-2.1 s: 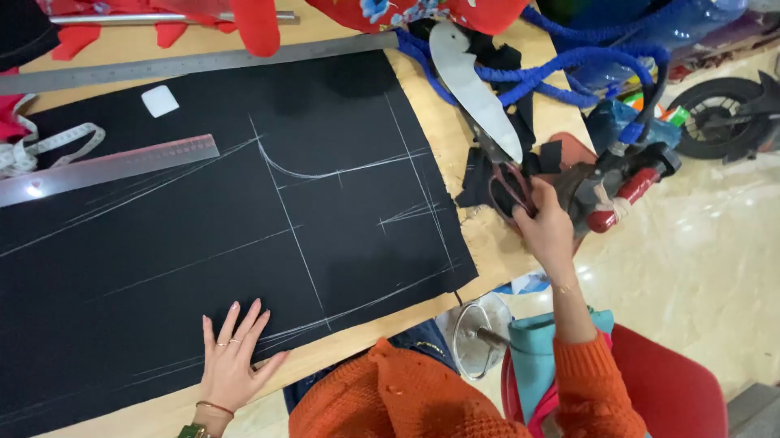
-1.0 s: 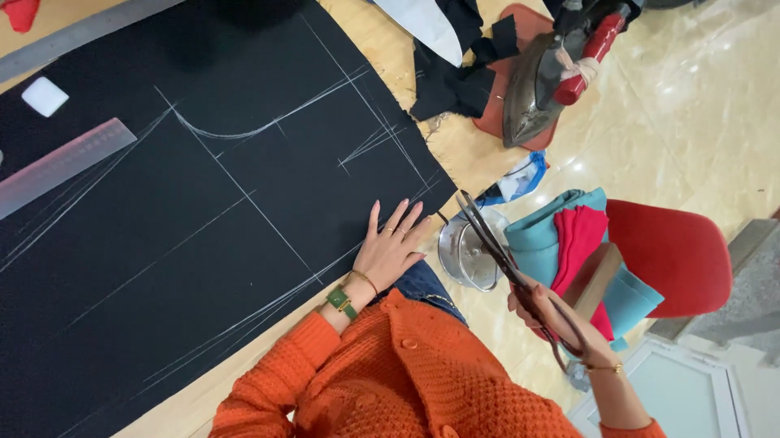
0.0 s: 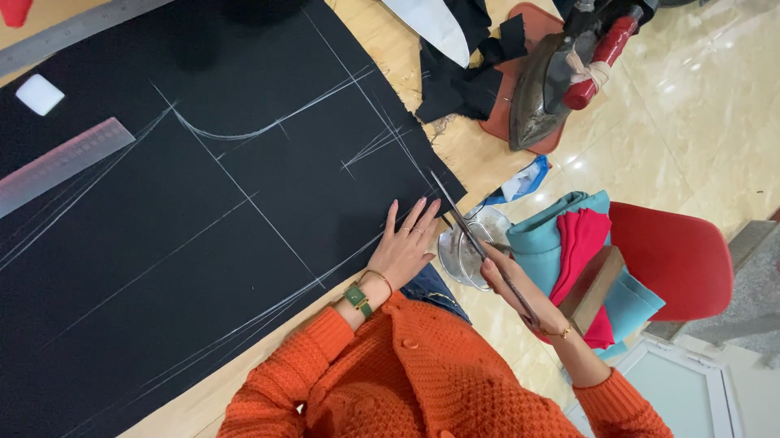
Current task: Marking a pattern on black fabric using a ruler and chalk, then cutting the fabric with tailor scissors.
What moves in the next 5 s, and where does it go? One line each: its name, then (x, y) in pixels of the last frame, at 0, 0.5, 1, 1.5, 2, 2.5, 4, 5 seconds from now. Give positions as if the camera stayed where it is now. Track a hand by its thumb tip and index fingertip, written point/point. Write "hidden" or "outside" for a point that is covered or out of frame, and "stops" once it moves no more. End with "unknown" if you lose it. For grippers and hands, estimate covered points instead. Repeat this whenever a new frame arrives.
large tailor scissors: (480, 249) (474, 240) (482, 250) (464, 228) (462, 225) (445, 204) (426, 170) (412, 146)
right hand: (483, 255)/(468, 237) (475, 238)/(468, 262) (489, 255)/(464, 257) (459, 231)/(451, 217) (463, 228)/(457, 247) (446, 207)/(441, 227) (424, 168)/(428, 180) (406, 149)/(414, 167)

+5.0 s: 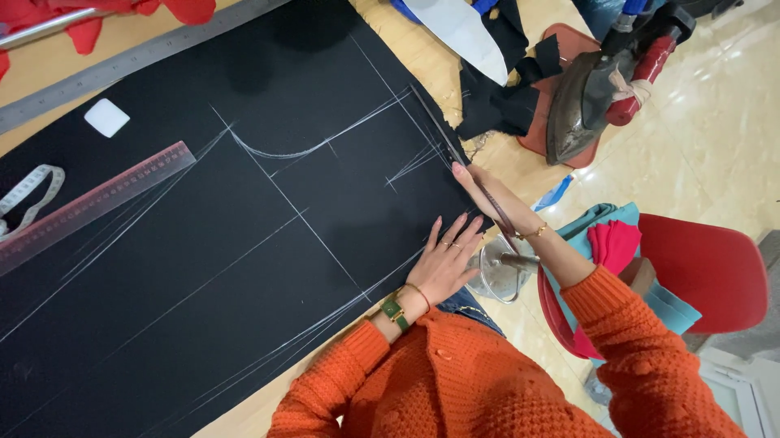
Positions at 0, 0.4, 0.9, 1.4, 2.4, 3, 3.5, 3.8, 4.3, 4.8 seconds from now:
large tailor scissors: (459, 162) (455, 155) (454, 146) (494, 140) (475, 107) stops
clear ruler with red edge: (73, 219) (73, 219) (73, 219) (73, 219) outside (17, 259) (204, 177) (220, 172) stops
white tailor's chalk: (106, 117) (106, 117) (106, 117) (106, 117) (106, 117) (177, 102) (413, 187) (417, 200) (395, 168) (357, 176)
left hand: (481, 266)/(482, 230) (481, 266)/(484, 231) (480, 266)/(484, 231) (436, 250)/(435, 222) (99, 231)/(45, 228) (105, 211)/(74, 214) (305, 120)/(296, 116) (312, 113)/(304, 111) (316, 118)/(305, 116) (315, 118)/(306, 119)
right hand: (453, 164)/(456, 181) (445, 153)/(450, 176) (441, 147)/(453, 174) (487, 160)/(505, 148) (173, 141)/(156, 122) (170, 107)/(171, 78) (408, 189)/(411, 183) (413, 202)/(415, 199) (392, 178)/(396, 167) (359, 181)/(355, 173)

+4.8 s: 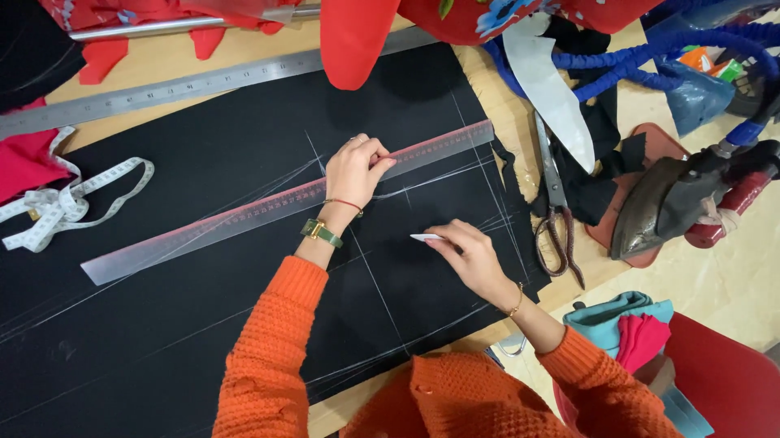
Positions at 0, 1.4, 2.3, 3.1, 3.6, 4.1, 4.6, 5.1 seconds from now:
clear ruler with red edge: (292, 201) (295, 204) (302, 215) (524, 63) (536, 81) stops
white tailor's chalk: (427, 238) (393, 187) (480, 212) (522, 94) (492, 114) (557, 94) (570, 186) (621, 224)
left hand: (392, 163)/(384, 163) (395, 166)/(385, 161) (414, 185)/(413, 173) (433, 301)/(415, 263) (428, 257)/(406, 222) (386, 276)/(362, 244) (422, 337)/(414, 304) (434, 363)/(441, 331)
right hand: (426, 241)/(424, 233) (394, 187)/(395, 189) (482, 210)/(491, 207) (524, 85)/(528, 87) (495, 107)/(501, 112) (558, 89)/(562, 89) (577, 182)/(589, 168) (630, 226)/(630, 218)

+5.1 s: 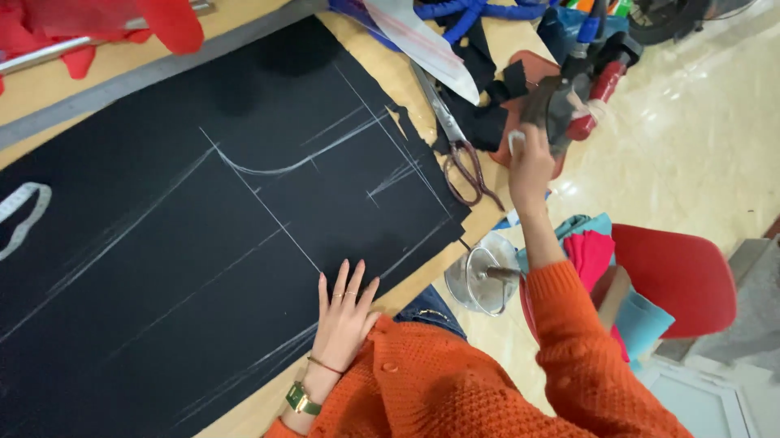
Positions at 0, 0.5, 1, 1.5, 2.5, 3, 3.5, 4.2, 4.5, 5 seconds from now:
large tailor scissors: (455, 136) (453, 139) (488, 140) (538, 167) (528, 178) (523, 171) (506, 185) (499, 190) (497, 193) (496, 197)
white tailor's chalk: (516, 141) (510, 120) stops
left hand: (380, 312)/(376, 279) (389, 327)/(390, 297) (388, 309)/(384, 293) (434, 270)/(435, 254) (451, 230)/(457, 239) (459, 224)/(466, 232) (463, 224)/(476, 226) (465, 220)/(484, 226) (465, 219)/(477, 223) (465, 219)/(475, 222)
right hand: (520, 139)/(518, 132) (456, 179)/(469, 143) (502, 173)/(505, 141) (580, 168)/(543, 166) (558, 149)/(523, 159) (556, 145)/(520, 152) (538, 165)/(498, 175) (528, 173)/(496, 175) (524, 172)/(486, 178) (521, 179)/(485, 185)

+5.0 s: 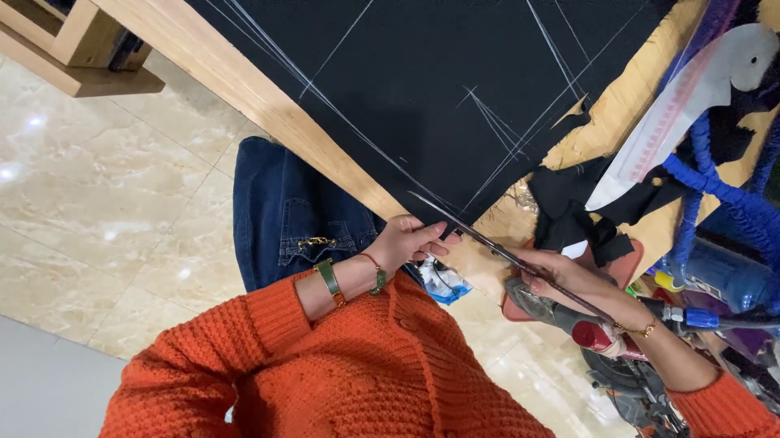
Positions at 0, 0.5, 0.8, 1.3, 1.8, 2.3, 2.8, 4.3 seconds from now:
large tailor scissors: (512, 258) (508, 258) (495, 251) (487, 252) (467, 234) (450, 224) (443, 223) (398, 184)
narrow strip of black fabric: (445, 229) (445, 229) (446, 229) (441, 229) (435, 223) (430, 220) (424, 221) (409, 212)
left hand: (449, 225)/(443, 238) (451, 225)/(445, 239) (451, 228)/(441, 241) (451, 228)/(438, 243) (451, 229)/(435, 236) (449, 236)/(435, 244) (446, 240)/(431, 239) (440, 250)/(441, 256)
right hand: (518, 280)/(495, 240) (514, 270)/(490, 244) (497, 268)/(476, 239) (487, 263)/(472, 262) (471, 253)/(459, 245) (451, 238)/(453, 247) (446, 234)/(440, 248) (398, 192)/(388, 200)

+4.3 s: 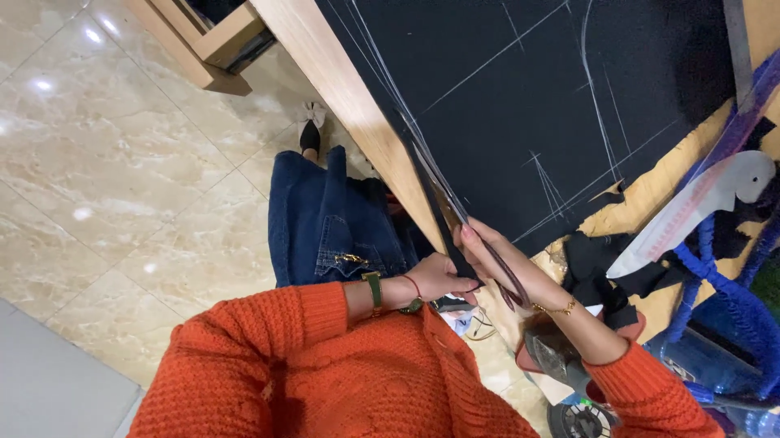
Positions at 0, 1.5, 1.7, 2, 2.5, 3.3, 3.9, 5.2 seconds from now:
large tailor scissors: (463, 220) (436, 173) (437, 172) (437, 171) (438, 174) (440, 178) (426, 146) (388, 69)
wooden drawer: (205, 32) (205, 32) (205, 32) outside outside hidden hidden hidden
narrow strip of black fabric: (451, 247) (436, 220) (352, 97) (352, 97) (352, 97) (369, 84) (371, 88) (359, 77)
left hand: (478, 287)/(476, 293) (457, 265)/(430, 265) (317, 132)/(296, 90) (191, 15)/(161, 40) (257, 6)/outside (373, 101)/(363, 99) (373, 105)/(365, 103) (368, 116)/(359, 110)
right hand: (464, 227)/(448, 232) (435, 176)/(434, 204) (439, 179)/(430, 200) (440, 176)/(433, 207) (441, 182)/(434, 211) (442, 195)/(432, 204) (430, 148)/(419, 181) (387, 70)/(392, 121)

